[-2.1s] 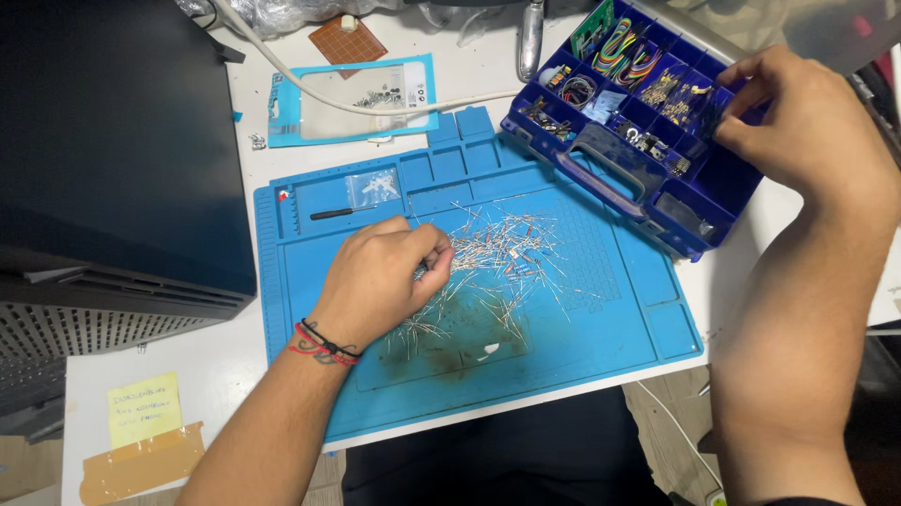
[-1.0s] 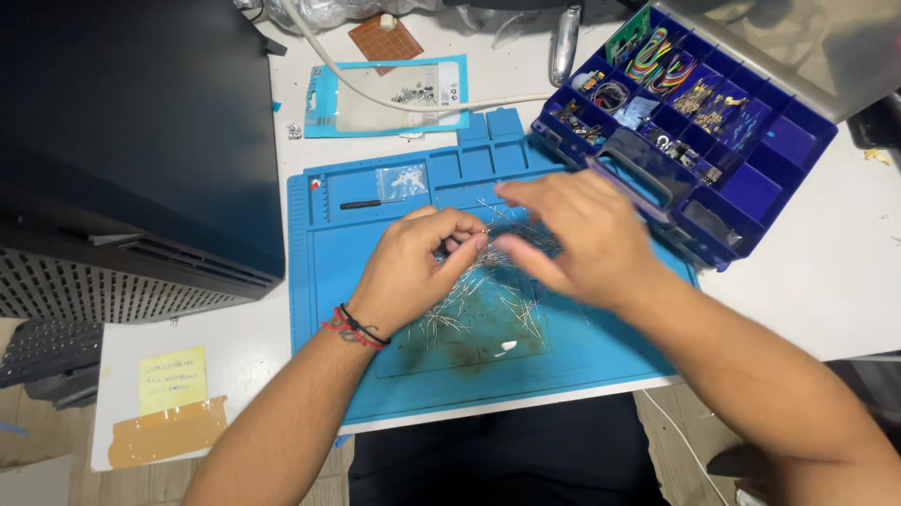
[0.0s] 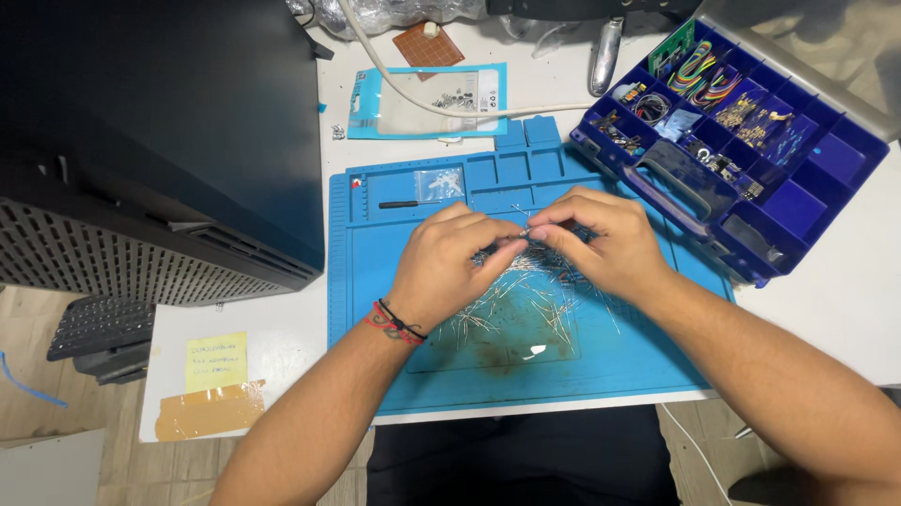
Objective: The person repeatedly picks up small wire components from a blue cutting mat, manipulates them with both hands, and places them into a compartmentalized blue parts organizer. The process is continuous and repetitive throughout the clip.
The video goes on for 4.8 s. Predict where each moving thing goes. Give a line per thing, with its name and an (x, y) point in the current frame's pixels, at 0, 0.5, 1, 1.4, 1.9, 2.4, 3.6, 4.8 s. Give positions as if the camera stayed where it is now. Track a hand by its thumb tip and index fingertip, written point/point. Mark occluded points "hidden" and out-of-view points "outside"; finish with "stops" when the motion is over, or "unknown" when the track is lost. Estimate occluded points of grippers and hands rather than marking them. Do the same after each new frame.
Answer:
right hand: (536, 225)/(532, 222) (530, 231)/(526, 226) (529, 239)/(526, 233) (530, 241)/(528, 236) (541, 229)/(541, 224) (539, 235)/(540, 230) (531, 243)/(537, 245) (536, 237)/(533, 239)

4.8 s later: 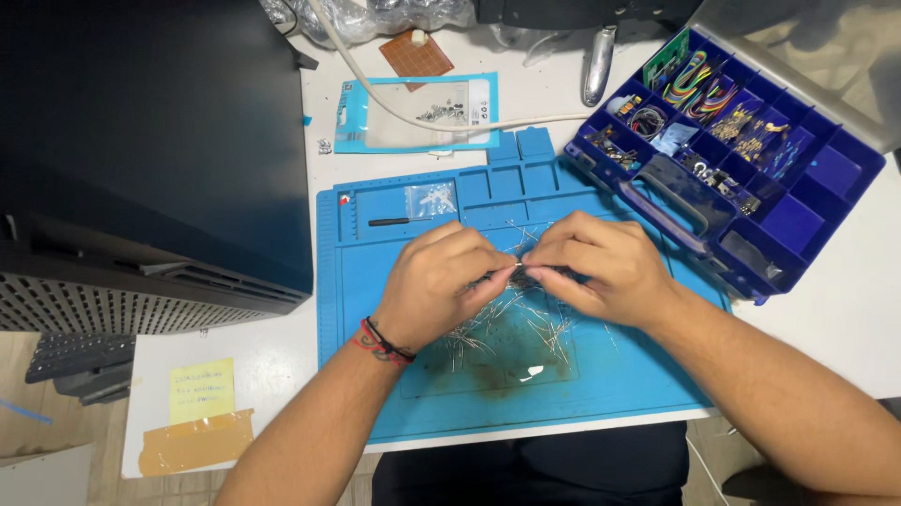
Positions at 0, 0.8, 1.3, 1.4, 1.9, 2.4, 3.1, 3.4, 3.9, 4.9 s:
left hand: (508, 262)/(513, 265) (510, 261)/(517, 257) (513, 258)/(525, 252) (512, 257)/(520, 254) (513, 260)/(523, 258) (517, 260)/(529, 255) (515, 257)/(523, 253) (513, 258)/(521, 254) (512, 255)/(519, 251) (519, 268)/(536, 259)
right hand: (529, 261)/(525, 263) (530, 265)/(531, 250) (528, 257)/(529, 256) (527, 257)/(527, 256) (526, 256)/(527, 252) (527, 255)/(527, 248) (530, 253)/(528, 243) (534, 247)/(534, 244) (532, 249)/(530, 241) (538, 247)/(538, 247)

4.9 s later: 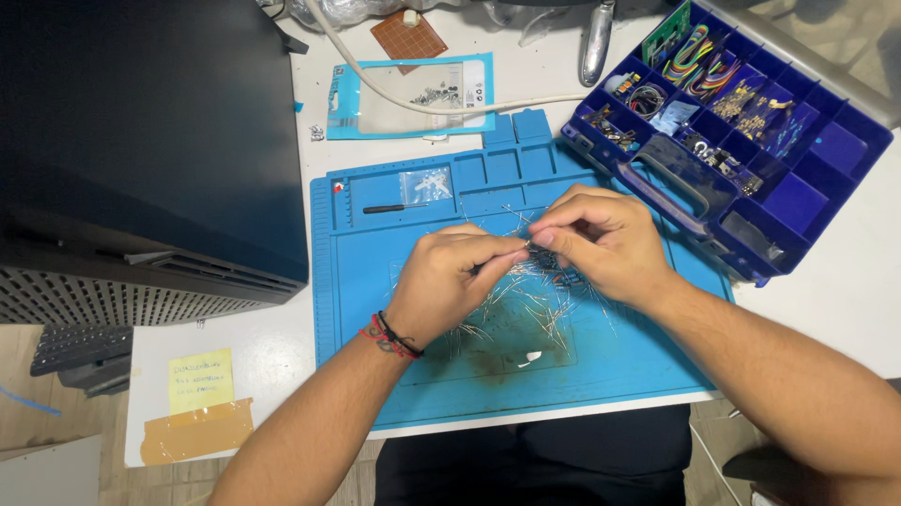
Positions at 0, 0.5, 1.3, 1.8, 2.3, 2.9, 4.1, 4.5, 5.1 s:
small resistor with wire leads: (529, 242) (573, 205) hidden hidden hidden hidden hidden hidden hidden
left hand: (514, 253)/(531, 244) (520, 255)/(532, 240) (464, 221)/(463, 210) (423, 265)/(420, 272) (433, 272)/(439, 276) (444, 282)/(446, 280) (442, 288)/(430, 293) (441, 286)/(440, 280) (446, 274)/(437, 283)
right hand: (533, 231)/(533, 231) (583, 203)/(583, 204) (829, 57)/(834, 60) (568, 220)/(577, 215) (494, 334)/(465, 271) (496, 337)/(473, 272) (501, 306)/(502, 275) (493, 338)/(479, 283) (498, 306)/(494, 272)

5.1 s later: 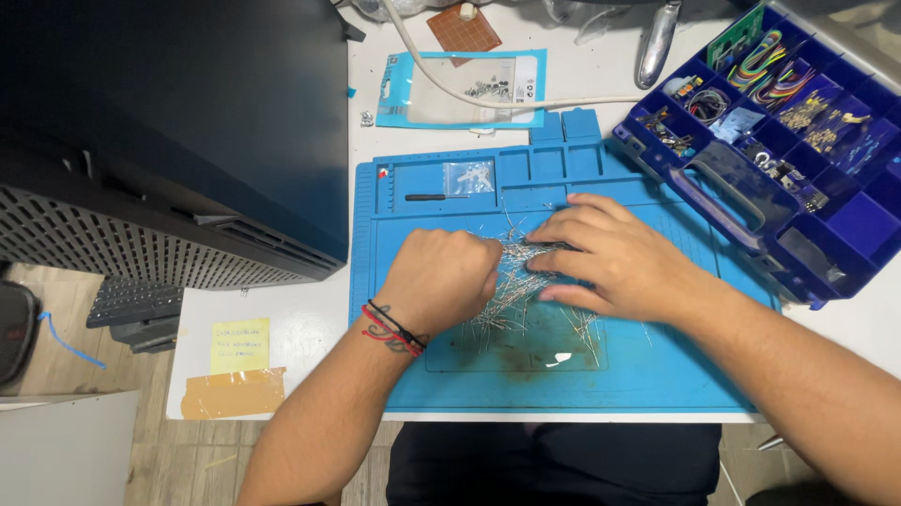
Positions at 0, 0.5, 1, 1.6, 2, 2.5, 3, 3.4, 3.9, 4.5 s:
small resistor with wire leads: hidden hidden hidden hidden (556, 261) (561, 262) (563, 258) (568, 255) (567, 255) (858, 121)
left hand: (484, 266)/(475, 273) (486, 271)/(478, 274) (504, 269)/(500, 272) (511, 247)/(504, 255) (539, 273)/(540, 270) (544, 271)/(551, 269) (553, 276)/(560, 259) (555, 257)/(565, 250) (554, 257)/(560, 256) (556, 243)/(542, 231)
right hand: (535, 301)/(533, 268) (539, 290)/(539, 265) (543, 275)/(538, 253) (553, 259)/(562, 246) (558, 256)/(559, 256) (565, 258)/(564, 256) (565, 251)/(568, 247) (573, 249)/(572, 249) (571, 250)/(572, 248) (891, 127)/(863, 119)

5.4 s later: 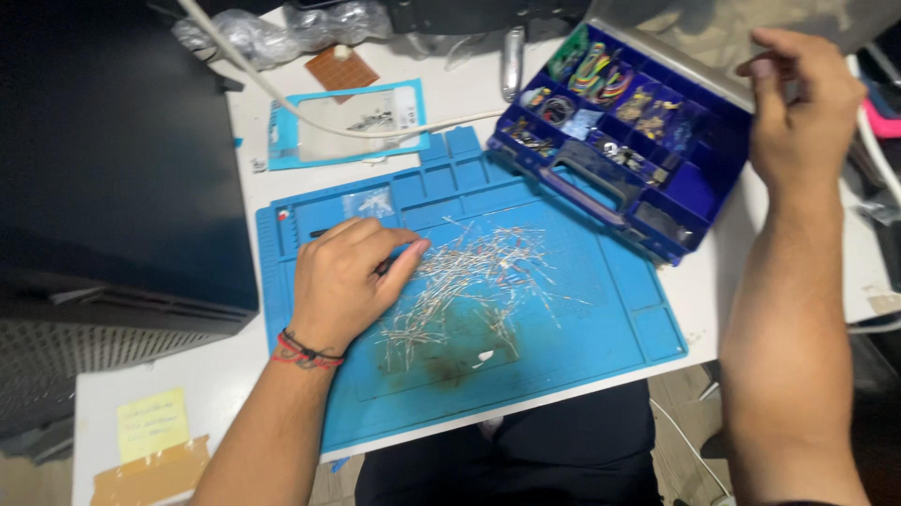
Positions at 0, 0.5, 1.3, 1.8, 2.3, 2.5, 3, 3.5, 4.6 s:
left hand: (421, 242)/(411, 249) (366, 318)/(375, 313) (380, 316)/(368, 329) (375, 315)/(380, 321) (394, 296)/(389, 296) (392, 290)/(388, 294) (402, 264)/(412, 227) (435, 267)/(431, 238) (427, 254)/(426, 255)

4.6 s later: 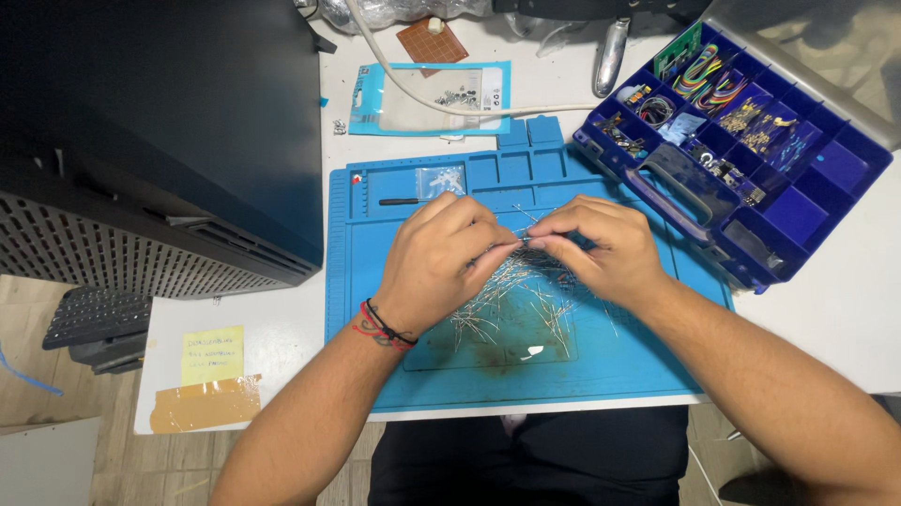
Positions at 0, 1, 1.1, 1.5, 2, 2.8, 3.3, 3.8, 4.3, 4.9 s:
small blue resistor with wire leads: (524, 239) (527, 241) (526, 241) (528, 238) (527, 241) (565, 208) hidden hidden hidden hidden
left hand: (511, 239)/(510, 241) (513, 243)/(514, 242) (513, 242)/(514, 243) (513, 239)/(514, 236) (515, 245)/(515, 242) (518, 245)/(511, 222) (527, 248)/(513, 235) (526, 250)/(513, 237) (466, 256)/(448, 257) (418, 308)/(421, 320)
right hand: (531, 234)/(531, 235) (531, 236)/(534, 236) (530, 237)/(533, 237) (534, 235)/(535, 236) (534, 236)/(534, 237) (578, 200)/(566, 205) outside (875, 100)/(884, 67) (771, 146)/(807, 153) (578, 263)/(624, 264)

